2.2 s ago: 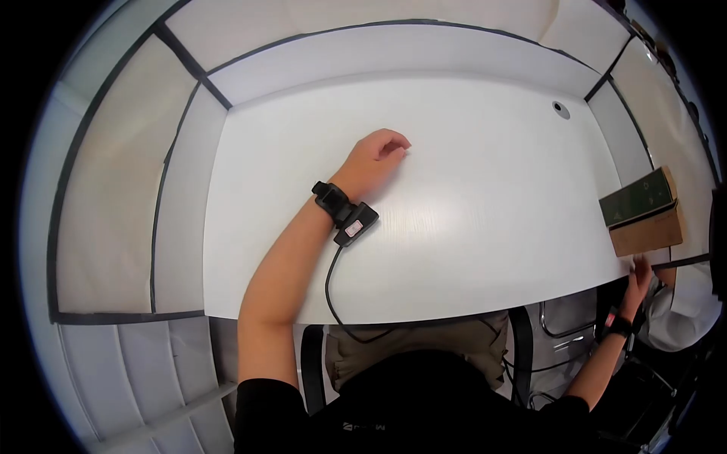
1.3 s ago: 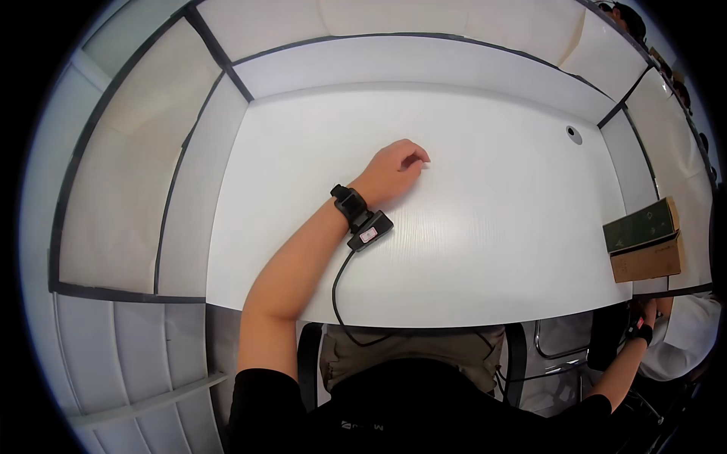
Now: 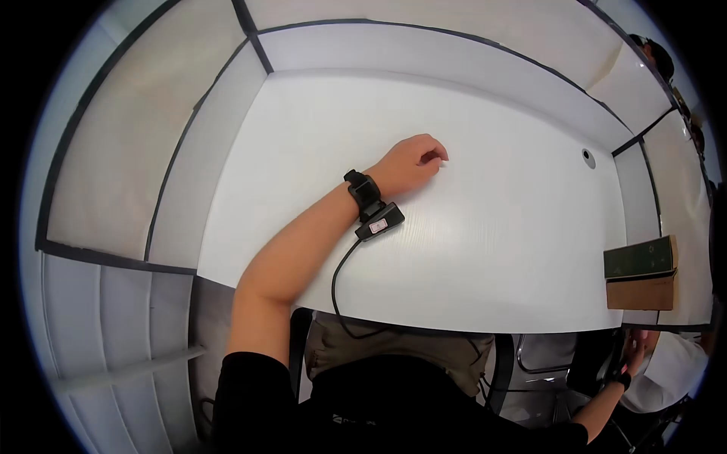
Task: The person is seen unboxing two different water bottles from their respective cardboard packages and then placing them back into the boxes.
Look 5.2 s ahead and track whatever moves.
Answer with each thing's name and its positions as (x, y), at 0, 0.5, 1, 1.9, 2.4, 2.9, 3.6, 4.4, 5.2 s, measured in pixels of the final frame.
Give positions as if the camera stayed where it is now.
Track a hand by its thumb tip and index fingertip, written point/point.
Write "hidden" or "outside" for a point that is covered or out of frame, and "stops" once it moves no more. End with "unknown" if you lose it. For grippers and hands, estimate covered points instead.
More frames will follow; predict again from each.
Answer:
pink water bottle with gray cap: hidden hidden (596, 404) (504, 199) (458, 143) (454, 168) stops
green and brown cardboard box: hidden hidden (612, 383) (478, 208) (456, 140) (463, 160) (467, 165) stops
left hand: (437, 162)/(441, 161) (437, 162)/(441, 161) (437, 163)/(442, 162) (420, 124)/(430, 135) (428, 133)/(414, 121) (439, 142)/(421, 108) (440, 140)/(423, 114) (440, 141)/(422, 113) (440, 142)/(417, 113)
right hand: (634, 338)/(639, 330) (643, 341)/(642, 332) (579, 414)/(587, 412) (554, 224)/(543, 201) (468, 186)/(490, 160) (469, 223)/(487, 197) (600, 213)/(621, 233) (601, 236)/(622, 249) (517, 165)/(514, 165)

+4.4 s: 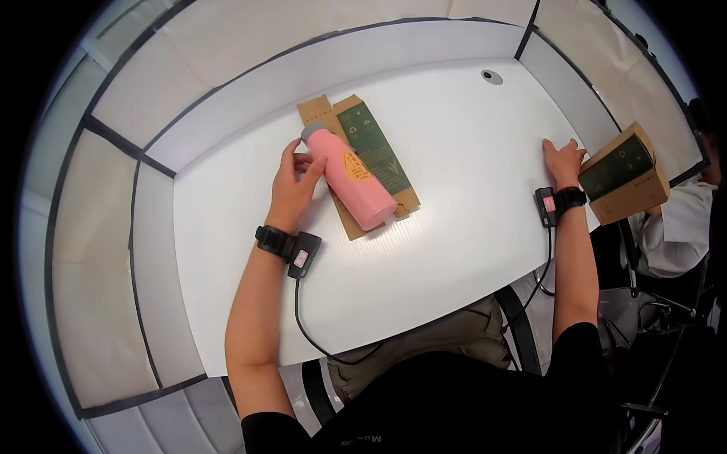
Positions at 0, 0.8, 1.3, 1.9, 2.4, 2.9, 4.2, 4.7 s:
pink water bottle with gray cap: (348, 177) (348, 177) (357, 172) (357, 179) (364, 187) (390, 175) (436, 74) (431, 70)
green and brown cardboard box: (363, 166) (363, 166) (354, 162) (330, 149) (333, 154) (331, 159) (322, 154) (324, 150)
left hand: (324, 159)/(301, 141) (324, 159)/(296, 144) (337, 163)/(316, 147) (319, 159)/(290, 139) (343, 162)/(297, 145) (353, 167)/(301, 149) (319, 156)/(322, 140) (319, 154)/(318, 141)
right hand: (545, 141)/(574, 140) (408, 134)/(410, 133) (359, 145)/(359, 143) (362, 177)/(345, 145) (376, 167)/(348, 154) (400, 134)/(362, 146) (436, 50)/(442, 42) (431, 56)/(446, 39)

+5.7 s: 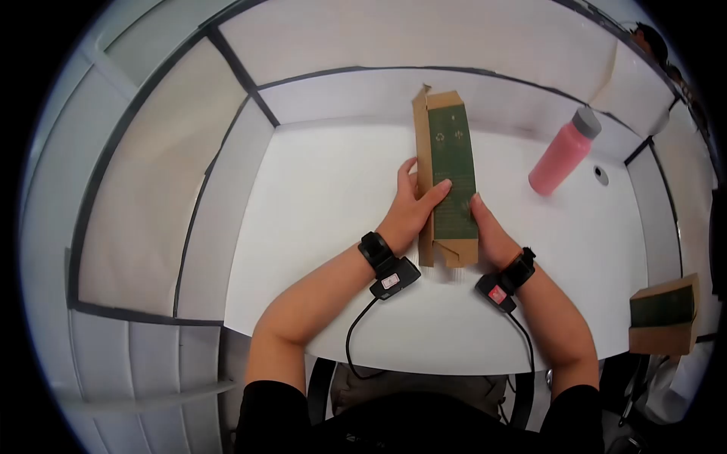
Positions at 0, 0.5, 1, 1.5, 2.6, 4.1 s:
green and brown cardboard box: (448, 178) (452, 183) (441, 179) (427, 175) (437, 161) (440, 150)
left hand: (443, 181)/(420, 159) (451, 186)/(423, 157) (432, 175)/(432, 162) (405, 164)/(427, 166) (461, 212)/(420, 141) (443, 199)/(431, 151)
right hand: (475, 189)/(437, 190) (482, 192)/(447, 178) (456, 195)/(468, 160) (449, 221)/(455, 164) (477, 200)/(466, 166) (454, 208)/(461, 165)

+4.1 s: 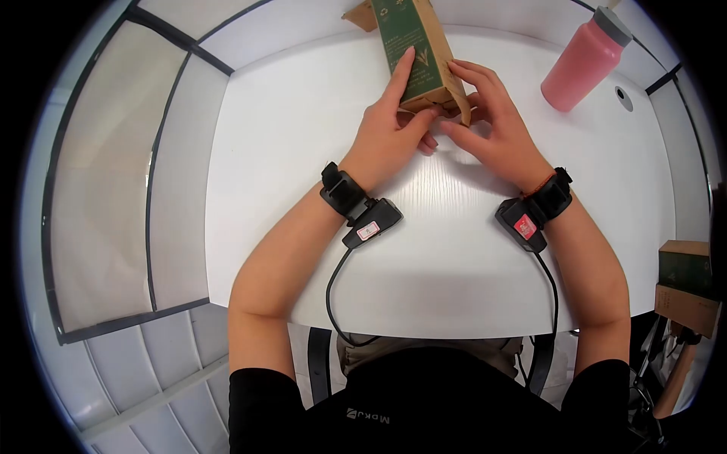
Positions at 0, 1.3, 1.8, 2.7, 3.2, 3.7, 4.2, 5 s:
left hand: (432, 113)/(407, 55) (436, 117)/(398, 60) (418, 113)/(394, 60) (419, 107)/(399, 59) (436, 105)/(394, 58) (433, 101)/(391, 59) (433, 104)/(397, 58) (425, 123)/(413, 61)
right hand: (447, 124)/(450, 66) (460, 100)/(461, 67) (470, 124)/(454, 65) (456, 120)/(449, 68) (450, 114)/(452, 69) (459, 107)/(447, 71) (455, 107)/(451, 70) (468, 100)/(463, 75)

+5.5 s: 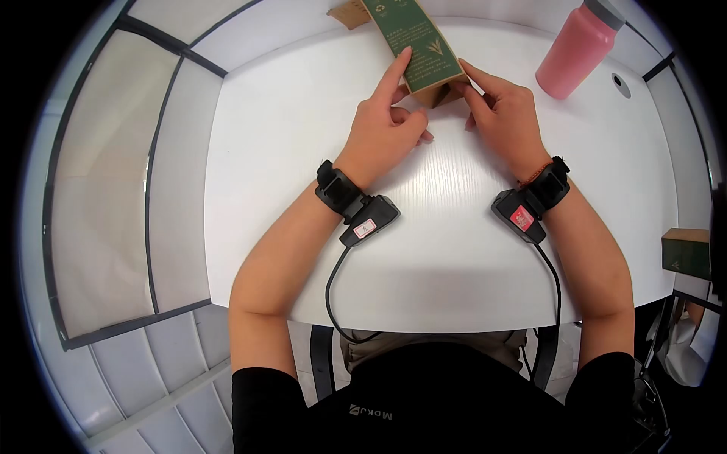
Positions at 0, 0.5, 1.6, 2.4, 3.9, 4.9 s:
green and brown cardboard box: (413, 41) (409, 39) (418, 44) (436, 52) (420, 42) (421, 62)
left hand: (419, 115)/(404, 54) (417, 112)/(400, 54) (415, 91)/(384, 62) (419, 112)/(410, 69) (397, 73)/(379, 56) (443, 117)/(401, 65)
right hand: (467, 88)/(456, 60) (464, 93)/(455, 64) (477, 63)/(464, 69) (451, 116)/(455, 60) (441, 124)/(443, 65) (467, 93)/(468, 76)

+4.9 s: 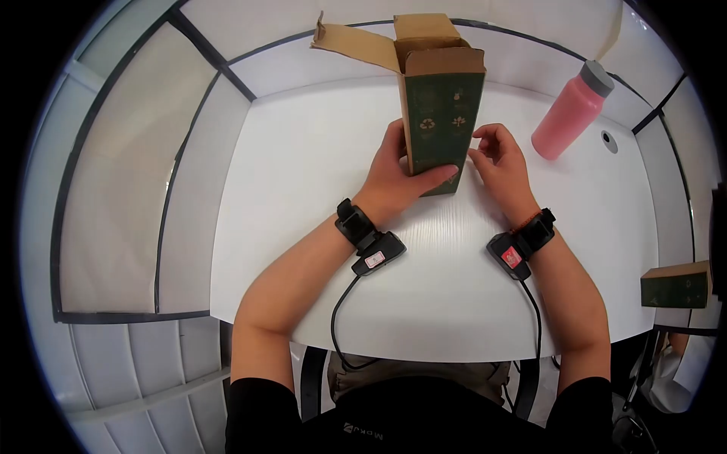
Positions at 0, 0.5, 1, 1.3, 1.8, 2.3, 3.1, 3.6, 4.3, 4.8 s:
pink water bottle with gray cap: (570, 112) (570, 112) (570, 112) (570, 112) (570, 112) (570, 112) (572, 119) (655, 116) (613, 138) (498, 128)
green and brown cardboard box: (438, 124) (438, 124) (437, 123) (438, 124) (438, 123) (445, 116) (466, 136) (458, 126) (482, 153) (447, 138)
left hand: (451, 174)/(420, 123) (452, 172)/(421, 125) (452, 170)/(421, 126) (452, 171)/(422, 127) (452, 171)/(421, 126) (451, 164)/(419, 113) (444, 174)/(425, 114) (448, 176)/(424, 116) (447, 175)/(429, 115) (458, 195)/(440, 136)
right hand: (471, 152)/(474, 138) (480, 153)/(474, 140) (478, 158)/(472, 139) (480, 157)/(471, 141) (485, 154)/(473, 141) (609, 81)/(639, 75) (588, 102)/(595, 75) unknown

